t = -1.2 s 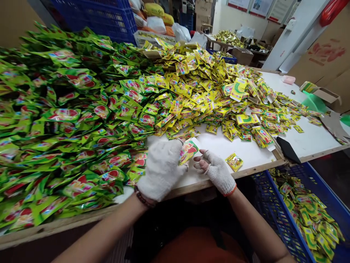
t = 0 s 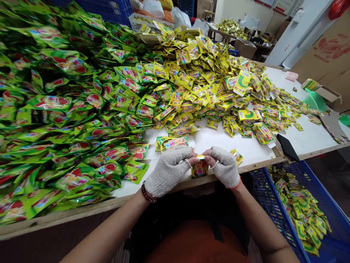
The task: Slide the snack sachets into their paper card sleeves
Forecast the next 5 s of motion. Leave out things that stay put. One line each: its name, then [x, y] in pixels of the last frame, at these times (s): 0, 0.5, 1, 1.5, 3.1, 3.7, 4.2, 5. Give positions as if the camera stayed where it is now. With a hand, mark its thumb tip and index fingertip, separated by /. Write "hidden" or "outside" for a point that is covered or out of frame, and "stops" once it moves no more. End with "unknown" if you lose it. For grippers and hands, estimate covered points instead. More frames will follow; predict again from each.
yellow-green card sleeve: [174, 143] [174, 143] [184, 143] [200, 154] [195, 167] [312, 167] hidden hidden
yellow-green card sleeve: [160, 144] [160, 144] [160, 144] [160, 144] [160, 144] [177, 143] [197, 151] [194, 164]
left hand: [198, 159]/[196, 162] [190, 175]/[199, 168] [179, 148]/[182, 139] [198, 157]/[196, 145] unknown
right hand: [205, 158]/[202, 157] [208, 168]/[201, 164] [287, 145]/[280, 144] [203, 154]/[205, 140] [203, 168]/[195, 166] [269, 153]/[272, 148] [200, 157]/[203, 146] [199, 155]/[200, 151]

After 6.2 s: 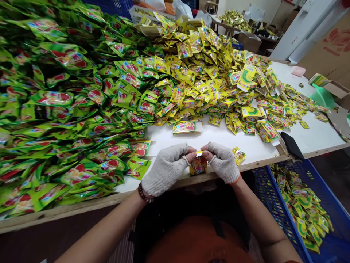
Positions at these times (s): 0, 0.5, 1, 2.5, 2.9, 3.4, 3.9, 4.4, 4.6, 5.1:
yellow-green card sleeve: [186, 127] [186, 127] [186, 127] [196, 162] [199, 164] [200, 164] [291, 158] hidden hidden hidden
left hand: [195, 154]/[197, 156] [194, 154]/[198, 156] [191, 165]/[200, 160] [193, 154]/[193, 153] [195, 157]/[197, 155] [194, 164]/[201, 162] [193, 149]/[190, 141] [204, 136]/[202, 129] [200, 130]/[198, 123] [205, 130]/[202, 118]
right hand: [202, 152]/[200, 154] [201, 152]/[201, 156] [207, 162]/[200, 159] [203, 153]/[202, 153] [205, 152]/[204, 155] [207, 158]/[203, 162] [274, 144]/[257, 135] [220, 124]/[218, 122] [207, 121]/[209, 112] [204, 126]/[206, 116]

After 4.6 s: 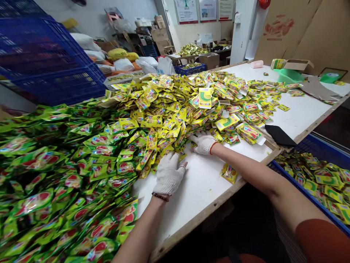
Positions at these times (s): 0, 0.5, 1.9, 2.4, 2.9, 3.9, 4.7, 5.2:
yellow-green card sleeve: hidden hidden [189, 148] [185, 148] [181, 151] [187, 158] stops
bunch of yellow and green sachets: hidden hidden hidden hidden [188, 163] [181, 167] [190, 167] [215, 147]
left hand: [186, 161]/[182, 154] [192, 158]/[185, 147] [194, 170]/[191, 160] [192, 170]/[188, 159] [195, 165]/[192, 166] [181, 167]/[179, 162] [185, 165]/[187, 159] [192, 170]/[192, 166]
right hand: [191, 148]/[190, 137] [190, 153]/[190, 142] [195, 154]/[195, 147] [198, 155]/[192, 150] [187, 157]/[186, 155] [213, 169]/[214, 168] [199, 159]/[197, 159] [213, 145]/[214, 141]

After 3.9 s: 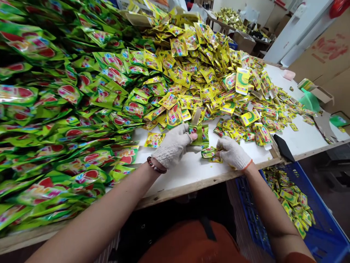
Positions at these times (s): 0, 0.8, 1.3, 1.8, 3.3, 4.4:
bunch of yellow and green sachets: [200, 135] [207, 139] [231, 133] [251, 121] [200, 162] [197, 164]
left hand: [202, 135]/[198, 130] [208, 135]/[206, 131] [209, 143]/[205, 140] [211, 142]/[206, 141] [190, 172]/[181, 162] [191, 173]/[188, 164]
right hand: [218, 152]/[219, 151] [218, 136]/[215, 136] [232, 130]/[232, 127] [261, 114]/[256, 111] [197, 158]/[198, 151] [193, 167]/[189, 167]

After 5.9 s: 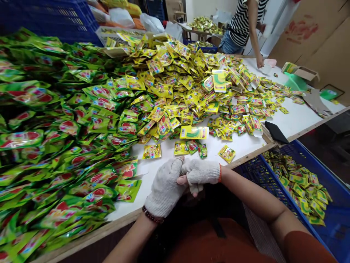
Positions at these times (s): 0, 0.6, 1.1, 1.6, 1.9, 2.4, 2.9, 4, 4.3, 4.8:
yellow-green card sleeve: [194, 132] [194, 132] [194, 132] [194, 132] [194, 132] [194, 132] [194, 132] [192, 153] [194, 155] [194, 151]
yellow-green card sleeve: [170, 176] [150, 182] stops
yellow snack sachet: [181, 148] [182, 148] [184, 148] [182, 153] [183, 155] [188, 152] [205, 146] [208, 147] [207, 150] [203, 145]
green snack sachet: [192, 147] [192, 147] [197, 150] [191, 154] [191, 158] [187, 159] [203, 151] hidden hidden hidden
left hand: [182, 170]/[184, 161] [185, 147]/[184, 143] [180, 144]/[177, 155] [187, 154]/[182, 149] [190, 156]/[184, 150] [180, 148]/[176, 151] [194, 142]/[195, 143] [189, 160]/[191, 145] [190, 162]/[194, 147] [191, 159]/[192, 142]
right hand: [172, 190]/[182, 188] [200, 154]/[200, 146] [198, 147]/[202, 147] [194, 148]/[200, 152] [194, 152]/[197, 153] [190, 157]/[197, 161] [203, 147]/[202, 144] [208, 148]/[207, 145] [207, 149]/[205, 149] [204, 147]/[202, 148]

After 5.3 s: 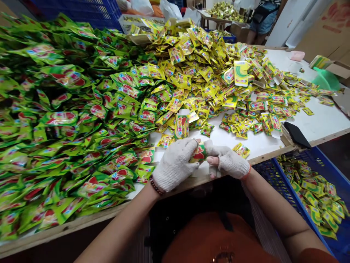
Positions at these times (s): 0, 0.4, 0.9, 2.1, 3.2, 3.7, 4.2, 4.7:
yellow-green card sleeve: [199, 152] [196, 154] [197, 155] [192, 154] [185, 169] stops
yellow snack sachet: [166, 141] [166, 141] [166, 141] [166, 141] [175, 137] [198, 148] [206, 151] [209, 145]
green snack sachet: hidden hidden hidden hidden [207, 144] [202, 148] [205, 148] [210, 148]
left hand: [197, 157]/[199, 143] [192, 162]/[194, 140] [191, 153]/[191, 146] [191, 155]/[184, 140] [172, 135]/[165, 138] [200, 149]/[192, 149] [202, 144]/[194, 145] [206, 140]/[199, 144]
right hand: [205, 160]/[195, 156] [203, 147]/[203, 135] [202, 152]/[206, 138] [198, 151]/[207, 143] [207, 143]/[207, 137] [203, 146]/[206, 139] [214, 145]/[213, 147] [209, 145]/[208, 140]

